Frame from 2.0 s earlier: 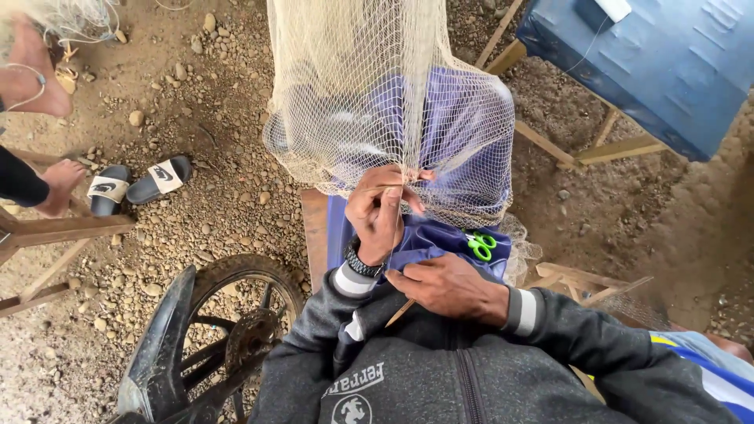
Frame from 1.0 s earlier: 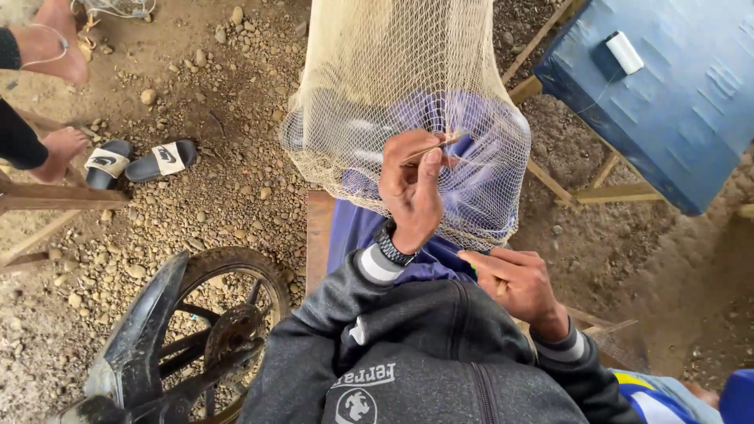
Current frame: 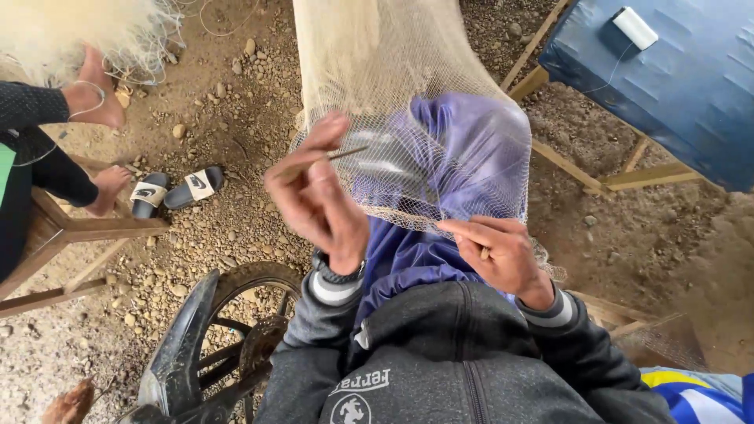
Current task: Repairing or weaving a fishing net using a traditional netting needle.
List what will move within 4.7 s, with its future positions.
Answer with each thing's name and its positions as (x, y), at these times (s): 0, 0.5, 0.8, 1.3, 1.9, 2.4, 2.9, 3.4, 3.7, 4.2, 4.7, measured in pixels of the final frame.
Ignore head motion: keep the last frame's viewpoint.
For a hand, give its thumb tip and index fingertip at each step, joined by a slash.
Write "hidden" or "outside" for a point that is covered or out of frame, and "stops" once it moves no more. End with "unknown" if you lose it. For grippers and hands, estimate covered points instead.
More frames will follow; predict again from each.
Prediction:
cream mesh fishing net: (406, 118) (408, 119) (410, 131) (406, 140) (410, 127) (407, 127) (404, 134) (402, 123) (397, 123) (391, 123) (389, 121)
wooden netting needle with twine: (485, 253) (505, 244) (499, 238) (517, 258) hidden hidden hidden hidden hidden hidden (438, 156)
flat bamboo mesh gauge stick: (336, 155) (368, 218) (378, 238) (389, 259) stops
left hand: (319, 162)/(325, 151) (391, 260)/(394, 257) (396, 261)/(389, 259) (321, 191)/(335, 216) (286, 214)/(298, 215) (293, 213)/(301, 229) (297, 192)/(309, 190) (303, 172)/(303, 175) (302, 184)/(298, 180) (313, 190)/(293, 196) (259, 157)/(259, 152)
right hand: (462, 231)/(438, 219) (473, 225)/(454, 214) (471, 224)/(452, 210) (488, 249)/(473, 240) (466, 253)/(449, 235) (455, 243)/(436, 228) (449, 231)/(429, 218) (427, 207)/(413, 196) (430, 190)/(422, 165) (402, 156)/(418, 112) (423, 154)/(412, 151)

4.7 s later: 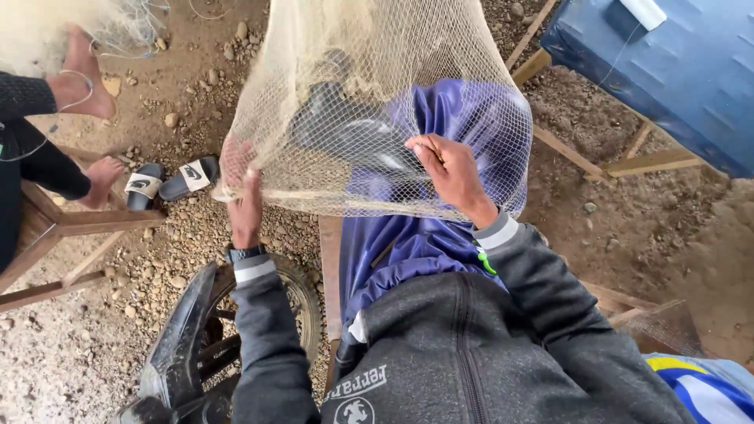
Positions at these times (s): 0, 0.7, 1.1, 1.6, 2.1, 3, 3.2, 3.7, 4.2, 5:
cream mesh fishing net: (383, 112) (394, 114) (379, 112) (375, 111) (403, 104) (377, 111) (371, 114) (365, 112) (368, 116) (363, 118)
wooden netting needle with twine: (434, 148) (452, 172) (455, 175) (481, 217) (462, 234) (426, 265) (429, 265) (428, 225) (426, 182) (385, 167)
left hand: (249, 151)/(249, 145) (223, 178)/(226, 164) (142, 194)/(133, 158) (231, 234)/(272, 184) (364, 168)/(422, 129) (377, 174)/(369, 183) (381, 164)/(359, 182) (339, 150)/(350, 163) (369, 172)/(373, 155) (364, 174)/(377, 177)
right hand: (418, 147)/(407, 144) (430, 156)/(417, 152) (433, 163)/(421, 154) (455, 202)/(439, 197) (447, 211)/(434, 203) (413, 238)/(398, 226) (416, 241)/(400, 228) (497, 268)/(478, 253) (446, 172)/(433, 167) (399, 156)/(391, 157)

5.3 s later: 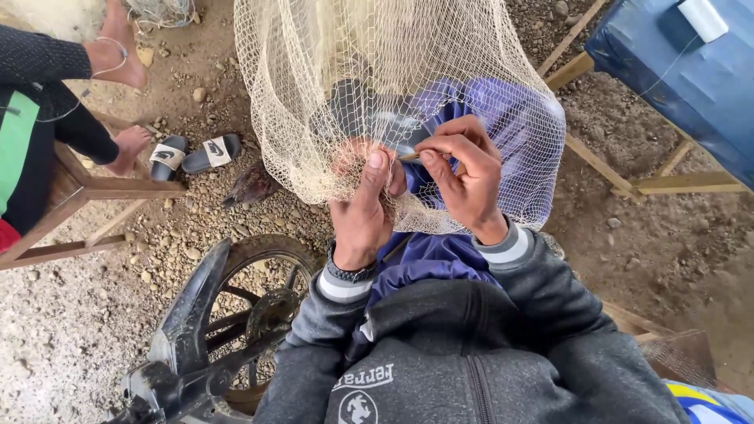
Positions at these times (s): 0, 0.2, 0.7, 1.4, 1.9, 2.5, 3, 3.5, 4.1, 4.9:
wooden netting needle with twine: (411, 157) (409, 160) (488, 203) (638, 284) (652, 239) (702, 252) hidden hidden (424, 153) (417, 160)
left hand: (395, 159)/(408, 167) (392, 157)/(408, 173) (387, 165)/(400, 183) (374, 141)/(385, 143) (372, 142)/(379, 158) (380, 154)/(385, 159) (393, 170)/(371, 193) (391, 161)/(386, 187) (396, 160)/(398, 181) (399, 168)/(406, 195)
right hand: (428, 145)/(417, 147) (422, 150)/(413, 151) (408, 186)/(396, 150) (640, 279)/(629, 273) (642, 244)/(622, 242) outside (534, 298)/(505, 265) (557, 97)/(525, 79) (439, 147)/(443, 145) (426, 161)/(420, 146)

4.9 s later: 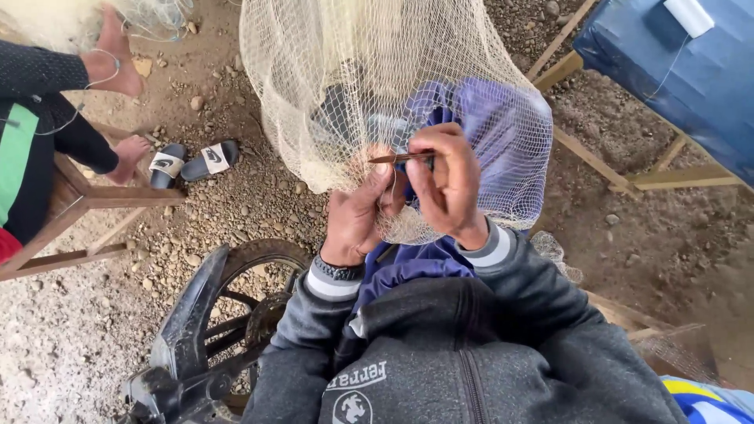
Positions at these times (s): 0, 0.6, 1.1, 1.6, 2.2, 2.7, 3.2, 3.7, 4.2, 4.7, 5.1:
cream mesh fishing net: (389, 112) (387, 111) (395, 112) (404, 110) (401, 113) (398, 111) (401, 109) (405, 107) (396, 99) (400, 104) (394, 105)
wooden netting needle with twine: (403, 157) (436, 181) (415, 158) (413, 171) (416, 171) (477, 149) (544, 126) (566, 99) (589, 71) hidden hidden
left hand: (387, 166)/(395, 192) (388, 180)/(386, 206) (390, 171)/(393, 201) (393, 168)/(398, 179) (397, 168)/(407, 181) (385, 157)/(396, 158) (379, 151)/(389, 139) (383, 151)/(390, 136) (378, 130)/(383, 119) (381, 141)/(386, 155) (372, 137)/(381, 141)
right hand: (412, 157)/(405, 143) (459, 168)/(444, 166) (436, 146)/(430, 147) (426, 159)/(423, 162) (430, 158)/(430, 157) (553, 196)/(519, 184) (535, 143)/(532, 106) (537, 153)/(524, 163) (567, 62)/(564, 57) (588, 159)/(577, 146) (575, 159)/(562, 156)

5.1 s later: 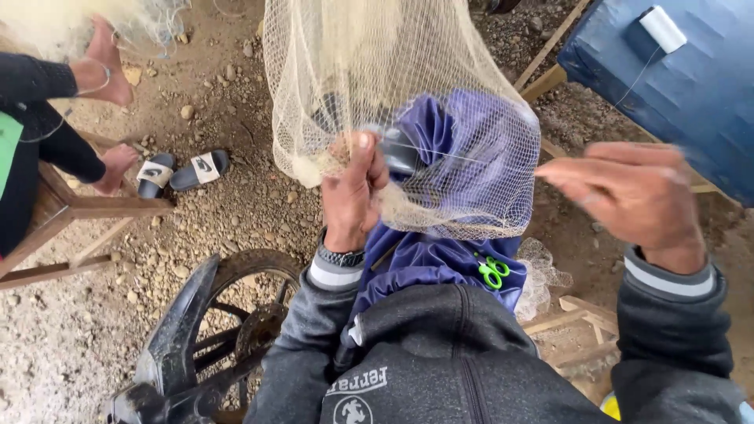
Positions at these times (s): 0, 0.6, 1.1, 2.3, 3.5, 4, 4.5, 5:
cream mesh fishing net: (395, 112) (401, 115) (397, 111) (395, 121) (397, 127) (395, 114) (387, 128) (386, 127)
wooden netting needle with twine: hidden hidden hidden (486, 316) (415, 186) (390, 172) (403, 184) (413, 171)
left hand: (372, 143)/(381, 147) (375, 154)/(384, 149) (383, 155)/(374, 179) (389, 186)/(389, 194) (396, 193)/(396, 214) (385, 188)/(381, 219) (391, 191)/(400, 177) (394, 172)/(385, 219)
right hand: (569, 168)/(557, 165) (545, 196)/(536, 181) (540, 212)/(531, 198) (471, 293)/(446, 291) (430, 178)/(425, 174) (398, 224)/(381, 227) (421, 164)/(420, 168) (429, 154)/(429, 157)

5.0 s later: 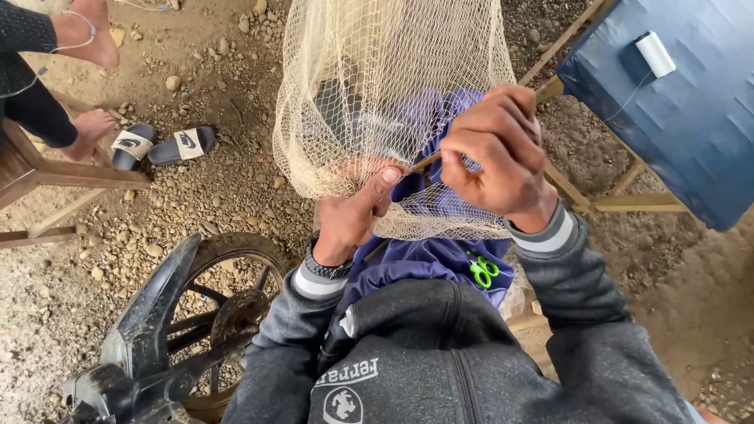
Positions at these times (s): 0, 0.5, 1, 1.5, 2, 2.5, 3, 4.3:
cream mesh fishing net: (395, 118) (402, 118) (406, 123) (407, 124) (412, 120) (406, 111) (409, 119) (406, 119)
wooden netting needle with twine: (425, 161) (439, 154) (444, 215) (448, 258) (450, 289) (391, 342) (562, 59) (682, 262)
left hand: (399, 164)/(385, 211) (402, 180)/(384, 216) (391, 180)/(373, 211) (382, 178)/(368, 208) (387, 172)/(372, 215) (377, 183)/(373, 193) (378, 172)/(377, 191) (385, 192)/(397, 179)
right hand: (444, 145)/(443, 150) (463, 166)/(424, 144) (715, 203)/(656, 172) (530, 250)/(511, 247) (441, 267)/(422, 272) (378, 336)/(355, 301) (551, 81)/(546, 56) (719, 295)/(680, 264)

